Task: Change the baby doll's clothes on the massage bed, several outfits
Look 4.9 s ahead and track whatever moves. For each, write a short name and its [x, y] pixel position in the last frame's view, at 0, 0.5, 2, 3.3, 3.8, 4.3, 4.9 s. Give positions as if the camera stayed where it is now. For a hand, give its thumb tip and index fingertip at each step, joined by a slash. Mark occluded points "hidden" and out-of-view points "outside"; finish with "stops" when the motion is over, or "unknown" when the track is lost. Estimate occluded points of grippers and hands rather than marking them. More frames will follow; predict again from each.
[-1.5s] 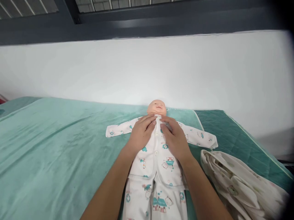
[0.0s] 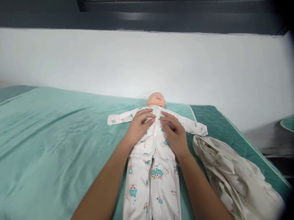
left hand: [154, 119]/[157, 118] [156, 120]/[158, 118] [157, 122]/[159, 123] [153, 135]/[153, 136] [153, 135]/[154, 136] [154, 134]/[154, 136] [157, 135]/[159, 135]
right hand: [164, 122]/[160, 121] [163, 122]/[158, 121] [166, 122]/[163, 121] [159, 133]/[158, 134] [160, 133]/[160, 133] [158, 135]/[159, 135] [156, 133]/[160, 133]

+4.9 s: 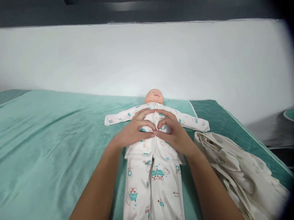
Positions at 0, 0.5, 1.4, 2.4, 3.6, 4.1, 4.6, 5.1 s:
baby doll with white cloth body: [154, 133] [154, 133] [154, 133] [151, 131] [160, 122] [155, 128] [154, 126] [154, 124]
white printed baby shirt: [154, 132] [171, 122] [177, 138] [127, 134] [134, 131] [130, 135] [181, 131] [182, 128]
left hand: [156, 134]/[158, 134] [133, 110]/[133, 110] [133, 114]/[136, 108] [125, 114]/[129, 109] [117, 117]/[119, 109] [123, 118]/[125, 108] [124, 116]/[126, 105] [176, 110]/[173, 112]
right hand: [155, 132]/[159, 131] [174, 114]/[176, 112] [174, 114]/[170, 110] [133, 112]/[131, 110] [144, 106]/[140, 101] [134, 106]/[134, 100] [181, 113]/[177, 111] [181, 111]/[181, 112]

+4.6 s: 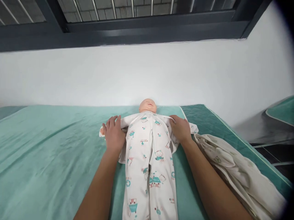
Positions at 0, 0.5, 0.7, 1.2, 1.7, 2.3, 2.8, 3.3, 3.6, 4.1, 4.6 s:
baby doll with white cloth body: [148, 134] [148, 132] [148, 132] [146, 131] [144, 130] [138, 127] [135, 127] [138, 127] [142, 129] [145, 133] [145, 133]
white printed baby shirt: [173, 137] [172, 134] [171, 135] [170, 134] [170, 134] [166, 134] [165, 135] [168, 136] [110, 144] stops
white printed baby pants: [149, 167] [149, 167] [149, 167] [149, 167] [149, 167] [149, 167] [149, 167] [149, 167] [149, 167] [142, 165] [143, 176]
left hand: [118, 127]/[120, 116] [165, 118]/[164, 120] [168, 122]/[168, 122] [167, 123]/[168, 121] [168, 126]/[169, 122] [161, 119]/[161, 114] [155, 117]/[156, 113] [164, 119]/[164, 113] [167, 117]/[165, 113] [134, 123]/[137, 116] [135, 127]/[136, 123]
right hand: [171, 120]/[168, 118] [171, 118]/[172, 118] [171, 118]/[172, 118] [175, 117]/[174, 118] [174, 118]/[173, 119] [180, 117]/[178, 117] [182, 117]/[180, 118] [191, 115]/[190, 113] [180, 115]/[180, 109] [149, 128]/[145, 119] [147, 133]/[146, 121]

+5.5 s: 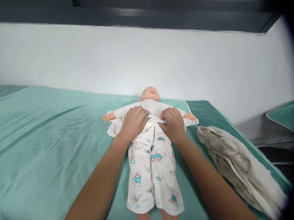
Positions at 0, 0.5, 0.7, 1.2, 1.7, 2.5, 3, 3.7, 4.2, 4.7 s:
white printed baby pants: [153, 161] [152, 167] [153, 166] [153, 165] [153, 164] [154, 163] [152, 157] [154, 162] [154, 162] [153, 153]
left hand: [146, 116]/[148, 116] [146, 124]/[145, 124] [146, 124]/[145, 123] [147, 123]/[144, 122] [147, 123]/[144, 122] [147, 121]/[146, 120] [148, 113]/[147, 113] [145, 124]/[138, 133] [145, 121]/[138, 132] [145, 116]/[142, 122]
right hand: [161, 120]/[162, 122] [163, 121]/[164, 124] [164, 124]/[165, 127] [166, 130]/[169, 128] [168, 134]/[175, 131] [165, 138]/[168, 131] [161, 130]/[169, 125] [165, 130]/[170, 133] [164, 143]/[165, 140] [158, 136]/[163, 133]

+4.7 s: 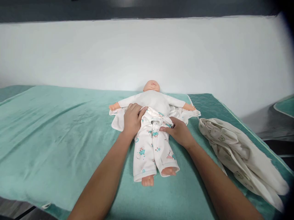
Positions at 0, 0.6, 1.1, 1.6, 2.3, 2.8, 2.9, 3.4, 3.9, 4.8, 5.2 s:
baby doll with white cloth body: [153, 108] [154, 123] [154, 123] [154, 123] [154, 123] [154, 123] [154, 123] [154, 123] [154, 123] [148, 114] [99, 103]
white printed baby pants: [154, 142] [154, 148] [154, 153] [156, 156] [157, 172] outside hidden hidden [77, 157] [110, 157] [110, 157]
left hand: [146, 108]/[143, 115] [143, 134]/[139, 140] [140, 133]/[137, 142] [155, 206]/[146, 156] [153, 212]/[149, 182] unknown
right hand: [159, 128]/[164, 125] [168, 130]/[165, 129] [161, 156]/[164, 145] [163, 151]/[164, 148] [175, 201]/[181, 194] unknown

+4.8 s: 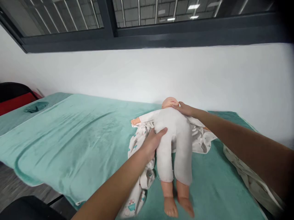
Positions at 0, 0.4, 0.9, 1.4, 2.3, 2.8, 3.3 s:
baby doll with white cloth body: [172, 130] [131, 117] [118, 115] [118, 118] stops
white printed baby shirt: [198, 138] [198, 138] [198, 138] [171, 136] outside [177, 212] outside
white printed baby pants: [139, 174] [139, 174] [139, 174] [136, 172] outside [190, 204] [120, 185]
left hand: [168, 129]/[165, 125] [124, 115]/[129, 120] [109, 115]/[112, 122] [144, 151]/[140, 144] [187, 153]/[187, 132] [176, 193]/[157, 136] [112, 184]/[104, 160]
right hand: [171, 105]/[177, 103] [138, 99]/[144, 97] [139, 101]/[142, 106] [169, 123]/[169, 123] outside/[228, 176] [193, 165]/[171, 150] outside/[164, 195]

